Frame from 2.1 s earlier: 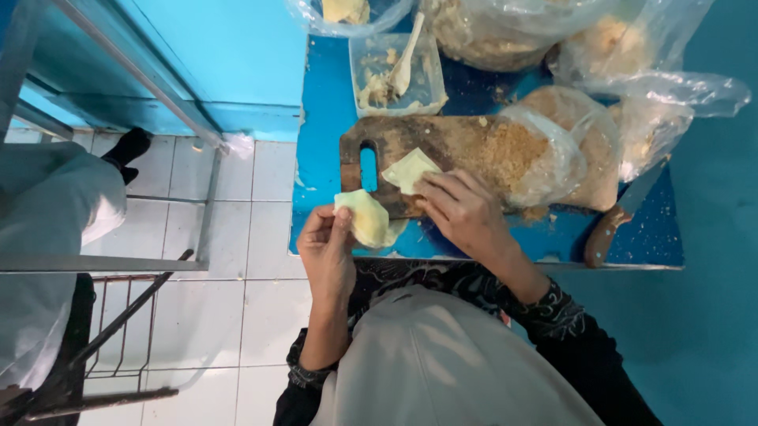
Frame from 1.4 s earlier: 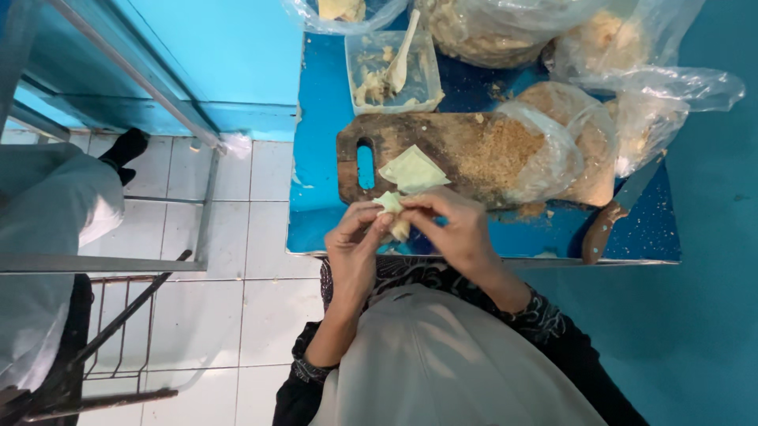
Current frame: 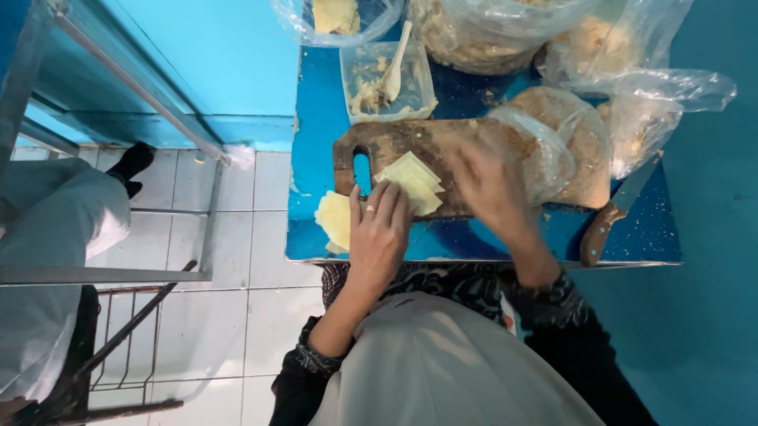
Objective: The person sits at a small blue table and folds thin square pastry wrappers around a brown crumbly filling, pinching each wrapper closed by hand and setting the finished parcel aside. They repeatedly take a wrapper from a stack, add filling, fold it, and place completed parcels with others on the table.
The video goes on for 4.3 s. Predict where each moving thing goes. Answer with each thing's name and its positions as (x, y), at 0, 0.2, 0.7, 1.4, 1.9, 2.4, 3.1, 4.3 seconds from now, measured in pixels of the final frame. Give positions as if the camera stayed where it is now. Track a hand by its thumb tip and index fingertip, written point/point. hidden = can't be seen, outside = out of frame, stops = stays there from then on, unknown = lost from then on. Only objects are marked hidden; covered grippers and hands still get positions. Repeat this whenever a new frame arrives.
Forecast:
left hand: (411, 210)/(401, 189) (410, 208)/(401, 189) (416, 207)/(405, 190) (414, 208)/(403, 196) (415, 210)/(402, 194) (413, 209)/(402, 193) (415, 211)/(402, 194) (394, 214)/(383, 211)
right hand: (450, 156)/(444, 140) (429, 120)/(425, 98) (421, 120)/(414, 111) (446, 139)/(420, 137) (443, 173)/(411, 151) (405, 120)/(395, 108) (425, 137)/(416, 133) (507, 193)/(501, 177)

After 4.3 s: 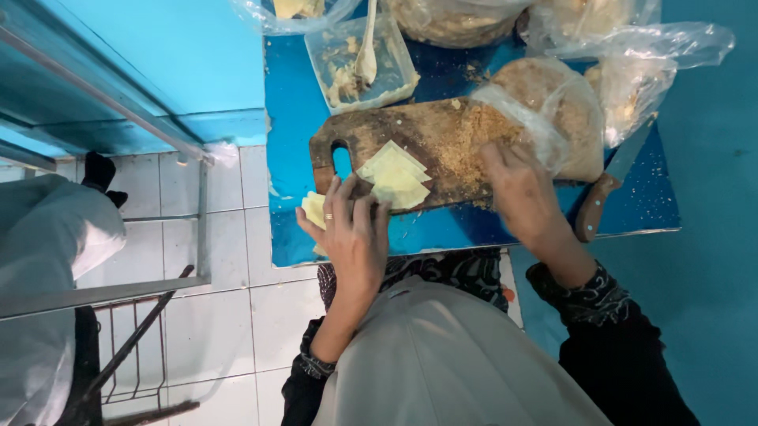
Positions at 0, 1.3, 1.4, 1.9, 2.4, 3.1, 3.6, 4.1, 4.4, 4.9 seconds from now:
left hand: (385, 203)/(373, 201) (380, 195)/(374, 195) (378, 195)/(374, 194) (393, 192)/(389, 178) (392, 196)/(390, 191) (391, 184)/(381, 181) (382, 189)/(381, 179) (383, 173)/(384, 163) (384, 179)/(384, 172) (383, 169)/(384, 164)
right hand: (498, 170)/(491, 154) (403, 196)/(393, 179) (406, 193)/(392, 175) (423, 191)/(431, 184) (419, 193)/(420, 185) (408, 183)/(417, 177) (415, 191)/(414, 177) (411, 175)/(413, 166) (417, 177)/(418, 170) (414, 169)/(414, 161)

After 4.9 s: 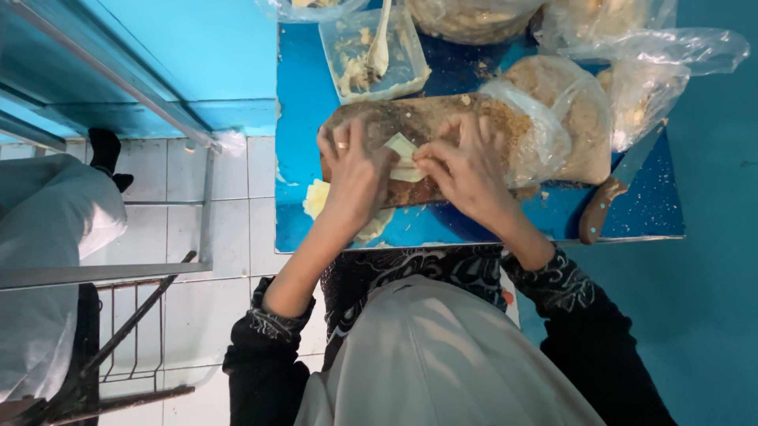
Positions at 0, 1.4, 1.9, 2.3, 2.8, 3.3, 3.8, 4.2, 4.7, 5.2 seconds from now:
left hand: (389, 164)/(390, 159) (387, 180)/(385, 166) (372, 181)/(359, 174) (382, 177)/(367, 168) (381, 174)/(375, 172) (385, 172)/(387, 161) (391, 169)/(389, 161) (381, 176)/(378, 170) (385, 165)/(382, 151) (386, 157)/(387, 142)
right hand: (420, 165)/(420, 157) outside (511, 160)/(500, 145) (422, 169)/(421, 160) (426, 177)/(436, 165) (426, 177)/(430, 164) (417, 173)/(416, 164) (412, 189)/(419, 170) (403, 162)/(410, 151) (408, 158)/(413, 148)

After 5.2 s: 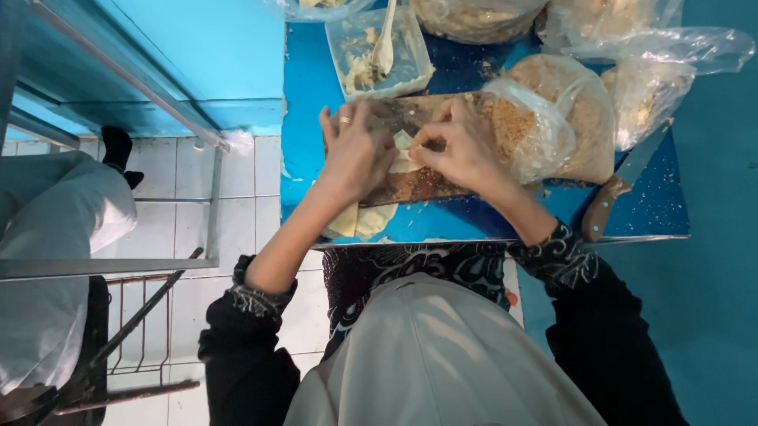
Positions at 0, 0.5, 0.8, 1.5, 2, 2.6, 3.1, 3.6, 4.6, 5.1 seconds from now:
thin square pastry wrapper: (404, 160) (405, 161) (404, 160) (402, 139) (425, 137) hidden hidden hidden hidden hidden
thin square pastry wrapper: (403, 149) (403, 149) (403, 149) (403, 149) (403, 149) (403, 149) (415, 153) (391, 173) stops
left hand: (391, 156)/(392, 140) (389, 159)/(388, 145) (392, 152)/(389, 140) (395, 133)/(380, 103) (376, 164)/(358, 143) (382, 157)/(377, 150) (403, 150)/(411, 124) (371, 181)/(371, 173) (384, 185)/(381, 175) (381, 198)/(377, 189)
right hand: (412, 157)/(417, 147) (416, 163)/(420, 153) (412, 151)/(418, 141) (409, 127)/(420, 113) (426, 133)/(435, 122) (535, 36)/(534, 35) (510, 146)/(503, 133) (425, 163)/(427, 153) (409, 179)/(412, 166) (404, 183)/(404, 173)

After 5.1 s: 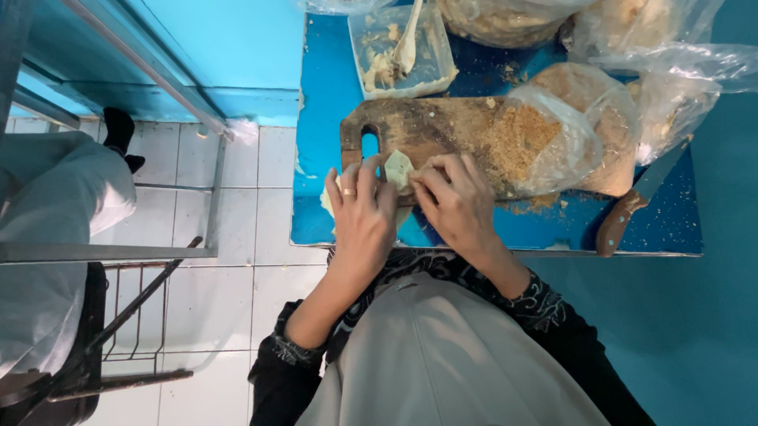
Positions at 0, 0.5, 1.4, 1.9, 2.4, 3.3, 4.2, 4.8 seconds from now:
thin square pastry wrapper: (399, 172) (398, 164) (394, 159) (393, 148) (398, 148) (415, 178) (405, 187) (404, 180)
left hand: (389, 198)/(386, 189) (389, 180)/(382, 170) (384, 178)/(383, 166) (382, 143)/(375, 117) (320, 184)/(313, 170) (414, 196)/(404, 171) (394, 203)/(392, 190) (392, 184)/(381, 175)
right hand: (414, 184)/(415, 174) (405, 176)/(415, 163) (404, 169)/(403, 155) (397, 150)/(405, 125) (405, 171)/(401, 130) (419, 191)/(418, 175) (412, 197)/(412, 167) (415, 178)/(418, 170)

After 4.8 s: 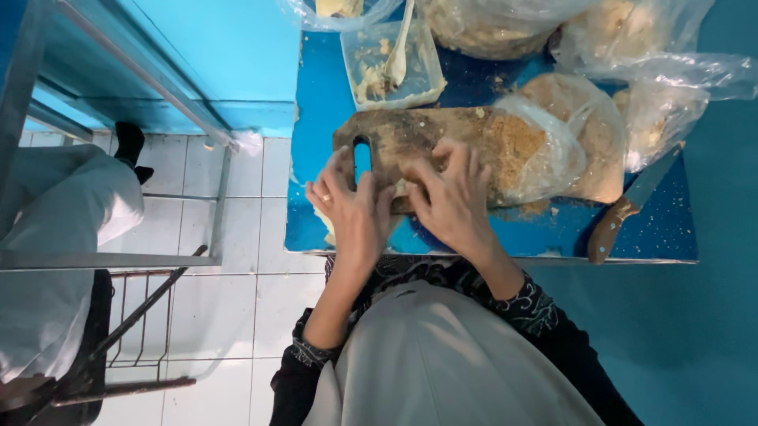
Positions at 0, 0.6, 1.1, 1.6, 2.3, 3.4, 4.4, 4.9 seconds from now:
stack of pale yellow pastry wrappers: (324, 218) (324, 218) (324, 218) (345, 215) (327, 201) stops
thin square pastry wrapper: (400, 188) (401, 173) (415, 153) (419, 163) (425, 177) (370, 197) (376, 195) (399, 201)
left hand: (389, 193)/(378, 184) (374, 163)/(370, 147) (332, 203)/(321, 183) (337, 198)/(327, 187) (428, 209)/(415, 175) (363, 202)/(356, 188) (368, 200)/(359, 195) (391, 211)/(382, 193)
right hand: (412, 187)/(415, 178) (412, 163)/(413, 145) (429, 160)/(432, 150) unknown

